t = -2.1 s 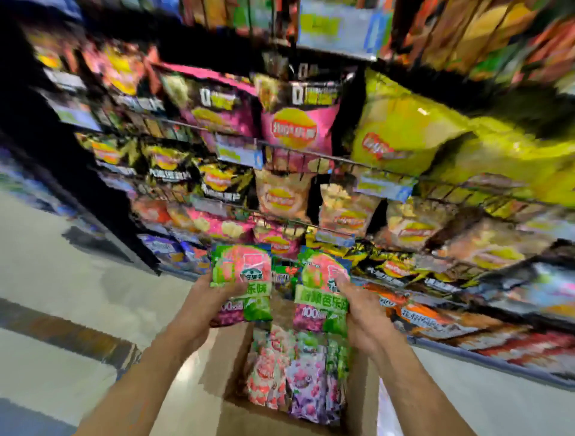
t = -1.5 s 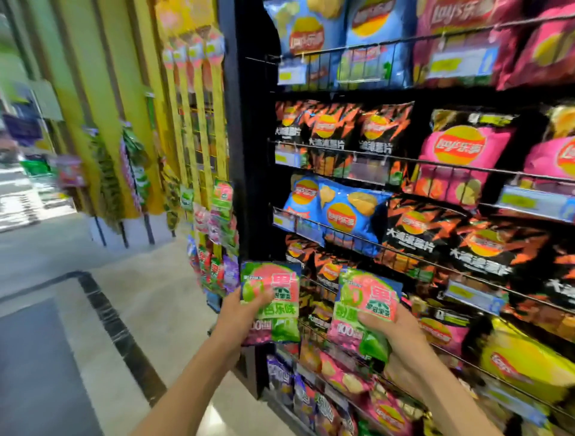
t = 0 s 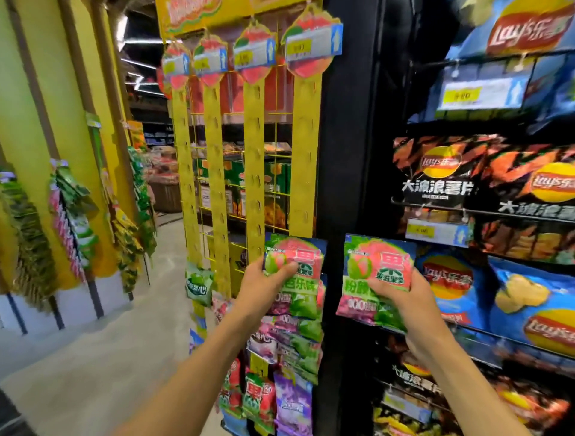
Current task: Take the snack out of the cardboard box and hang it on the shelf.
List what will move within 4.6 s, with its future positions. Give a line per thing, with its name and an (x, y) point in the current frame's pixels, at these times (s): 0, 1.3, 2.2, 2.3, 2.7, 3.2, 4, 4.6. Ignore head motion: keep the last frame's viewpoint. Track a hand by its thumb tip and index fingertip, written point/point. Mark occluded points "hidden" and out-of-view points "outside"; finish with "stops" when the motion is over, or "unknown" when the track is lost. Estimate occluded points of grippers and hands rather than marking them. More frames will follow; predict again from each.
green and pink guava candy bag: (376, 281) (346, 276) (312, 236) (311, 234) (305, 232) (303, 249) (298, 253) (298, 253)
left hand: (302, 259)/(293, 258) (305, 257)/(293, 250) (272, 280)/(271, 265) (267, 275)/(266, 255) (270, 270)/(265, 234) (272, 269)/(267, 233) (260, 289)/(264, 256) outside
right hand: (367, 279)/(374, 261) (342, 276)/(355, 260) (315, 236)/(328, 221) (313, 235)/(326, 220) (309, 233)/(319, 222) (306, 250)/(323, 245) (328, 281)/(345, 274) outside

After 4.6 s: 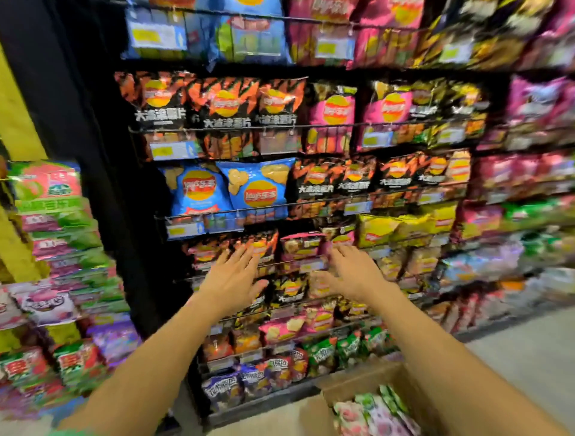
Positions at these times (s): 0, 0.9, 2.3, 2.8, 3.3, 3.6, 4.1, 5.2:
white and red fruit candy bag: hidden hidden (359, 415) (359, 415) (358, 420) (358, 414) (358, 341) (265, 399)
white and purple grape candy bag: hidden hidden (391, 430) (391, 430) (388, 435) (389, 417) (381, 327) (291, 308)
left hand: (269, 277)/(258, 247) (411, 278)/(400, 259) (384, 399)/(368, 394) (356, 419)/(342, 421) (359, 424)/(351, 426) (362, 421)/(351, 416) (358, 343)/(352, 343) (235, 391)/(212, 399)
right hand: (315, 270)/(327, 247) (474, 285)/(482, 268) (414, 383)/(410, 376) (388, 425)/(391, 420) (387, 435)/(395, 430) (384, 412)/(391, 416) (382, 336)/(375, 328) (285, 313)/(275, 301)

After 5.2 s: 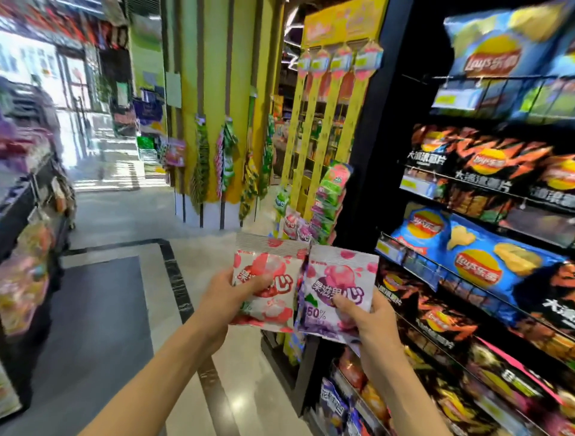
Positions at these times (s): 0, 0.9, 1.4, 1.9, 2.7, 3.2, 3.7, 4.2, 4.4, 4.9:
white and red fruit candy bag: (268, 282) (245, 201) (273, 195) (288, 196) (287, 205) (283, 204) stops
white and purple grape candy bag: (336, 293) (281, 209) (292, 202) (290, 197) (290, 201) (293, 204) (297, 205) (295, 207) (295, 211) (294, 218)
left hand: (271, 278)/(266, 276) (250, 203)/(249, 203) (277, 197)/(277, 198) (292, 192)/(296, 197) (292, 198)/(296, 206) (289, 200)/(293, 205) (283, 200)/(287, 208) (285, 204)/(286, 206) (285, 203)/(288, 206) (285, 206)/(287, 213)
right hand: (335, 298)/(340, 288) (282, 213)/(289, 206) (293, 203)/(309, 200) (296, 204)/(308, 200) (295, 209)/(305, 205) (299, 209)/(308, 207) (305, 208)/(312, 209) (304, 212)/(305, 211) (304, 216)/(305, 218) (300, 222)/(297, 234)

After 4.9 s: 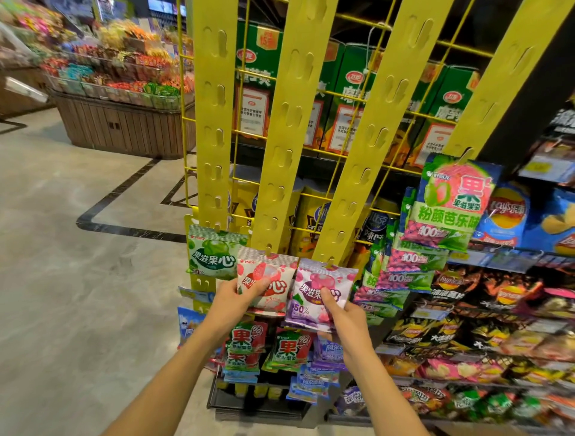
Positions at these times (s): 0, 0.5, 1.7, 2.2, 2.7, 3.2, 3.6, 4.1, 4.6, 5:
left hand: (270, 276)/(270, 283) (266, 289)/(254, 293) outside outside outside outside outside outside outside outside
right hand: (322, 288)/(330, 312) (320, 315)/(330, 325) outside outside outside outside outside outside outside outside

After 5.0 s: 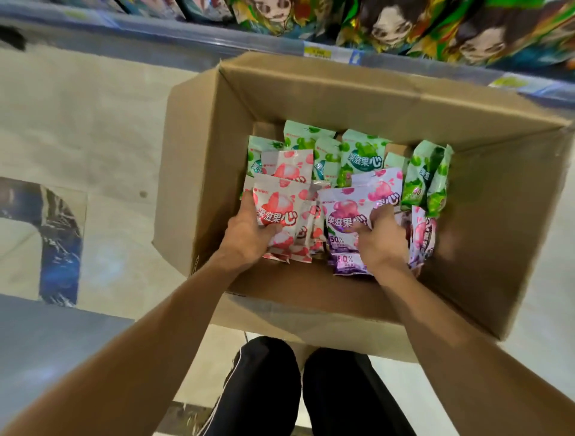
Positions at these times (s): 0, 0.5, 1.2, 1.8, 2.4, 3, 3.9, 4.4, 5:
white and purple grape candy bag: (348, 220) (418, 108) hidden hidden hidden hidden hidden hidden hidden
left hand: (282, 223)/(261, 195) (211, 193)/(181, 105) unknown
right hand: (363, 222)/(375, 220) (432, 125)/(404, 116) unknown

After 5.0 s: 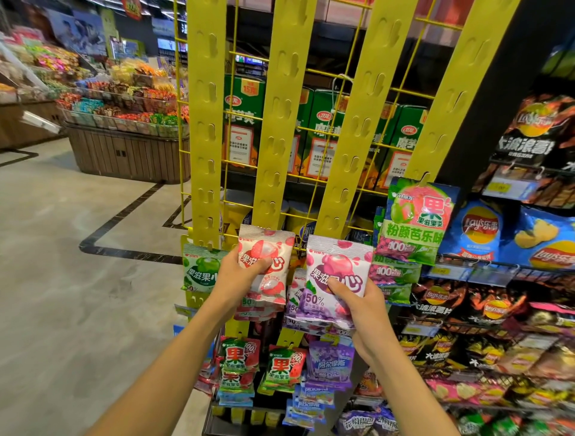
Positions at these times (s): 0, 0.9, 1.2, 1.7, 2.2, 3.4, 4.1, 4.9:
white and red fruit candy bag: (263, 264) (269, 253) (266, 263) (267, 261) (270, 252) (266, 267) (267, 252) (266, 261)
white and purple grape candy bag: (335, 280) (334, 278) (333, 281) (333, 288) (333, 286) (331, 290) stops
left hand: (273, 260)/(264, 251) (258, 219)/(260, 240) (254, 230)/(248, 249) (261, 226)/(257, 259) (267, 224)/(262, 245) (263, 231)/(259, 255) (264, 215)/(264, 237) (265, 223)/(262, 251)
right hand: (328, 280)/(331, 269) (327, 278)/(330, 267) (326, 281)/(329, 272) (328, 287)/(331, 276) (328, 285)/(331, 277) (327, 288)/(328, 278) stops

